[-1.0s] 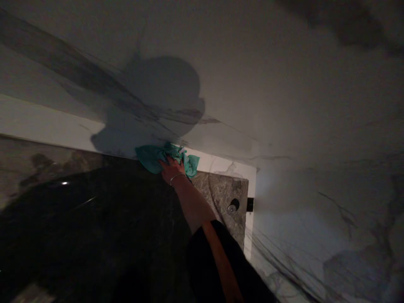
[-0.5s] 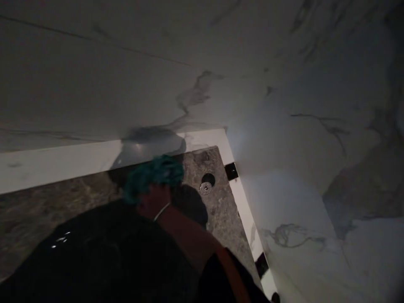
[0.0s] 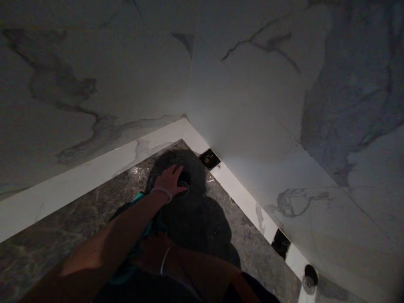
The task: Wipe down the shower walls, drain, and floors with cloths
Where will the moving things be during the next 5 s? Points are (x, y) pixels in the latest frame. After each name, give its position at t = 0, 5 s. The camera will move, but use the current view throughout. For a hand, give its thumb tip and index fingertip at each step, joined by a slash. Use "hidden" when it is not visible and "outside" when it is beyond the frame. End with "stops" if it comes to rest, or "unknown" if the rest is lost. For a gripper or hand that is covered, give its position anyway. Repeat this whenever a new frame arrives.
teal cleaning cloth: (140, 234) (186, 195)
round perforated metal drain strainer: (182, 189) (155, 167)
round black drain cover: (185, 178) (164, 169)
left hand: (182, 187)/(179, 169) (151, 158)/(155, 159)
right hand: (134, 264)/(134, 259) (167, 171)/(163, 171)

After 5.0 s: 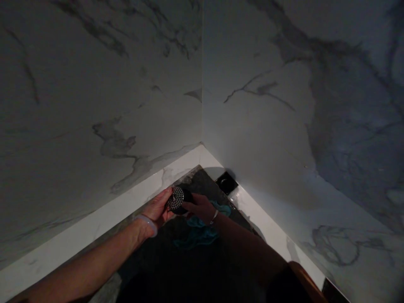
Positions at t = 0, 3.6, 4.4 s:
teal cleaning cloth: (203, 227) (279, 265) (287, 262)
round perforated metal drain strainer: (176, 199) (222, 191) (220, 189)
round black drain cover: (184, 199) (228, 180) (222, 174)
left hand: (173, 191)/(176, 191) (231, 182)/(230, 178) (219, 175)/(216, 173)
right hand: (185, 202)/(183, 201) (287, 266)/(285, 259) (225, 185)/(223, 188)

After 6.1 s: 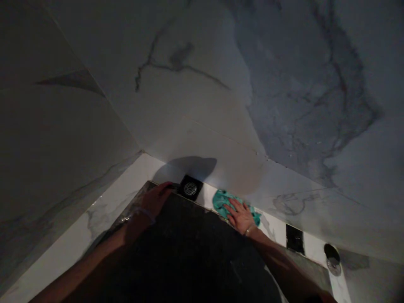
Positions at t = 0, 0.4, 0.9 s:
teal cleaning cloth: (232, 208) (270, 227) (334, 238)
round black drain cover: (170, 188) (184, 191) (188, 187)
right hand: (230, 215)/(226, 206) (272, 227)/(273, 224) (352, 241)/(366, 226)

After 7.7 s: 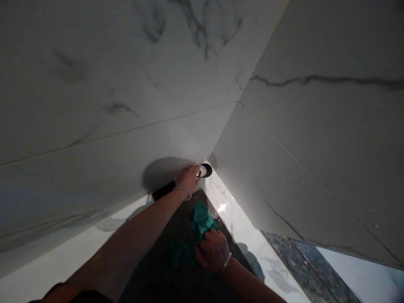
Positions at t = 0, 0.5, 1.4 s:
teal cleaning cloth: (198, 231) (197, 231) (201, 245)
round perforated metal drain strainer: (201, 172) (189, 183) (168, 198)
left hand: (196, 180)/(199, 168) (190, 185)/(191, 180) (174, 215)/(171, 201)
right hand: (195, 251)/(201, 253) (196, 249)/(200, 251) (200, 179)/(208, 165)

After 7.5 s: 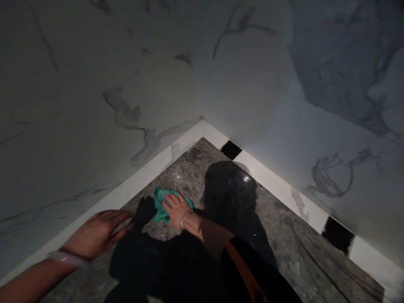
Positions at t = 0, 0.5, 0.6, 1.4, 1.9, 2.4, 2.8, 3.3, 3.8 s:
teal cleaning cloth: (169, 205) (159, 220) (155, 199) outside outside outside outside outside outside
right hand: (172, 208)/(170, 192) (186, 200)/(180, 196) (178, 187)/(173, 183) outside outside outside outside outside outside

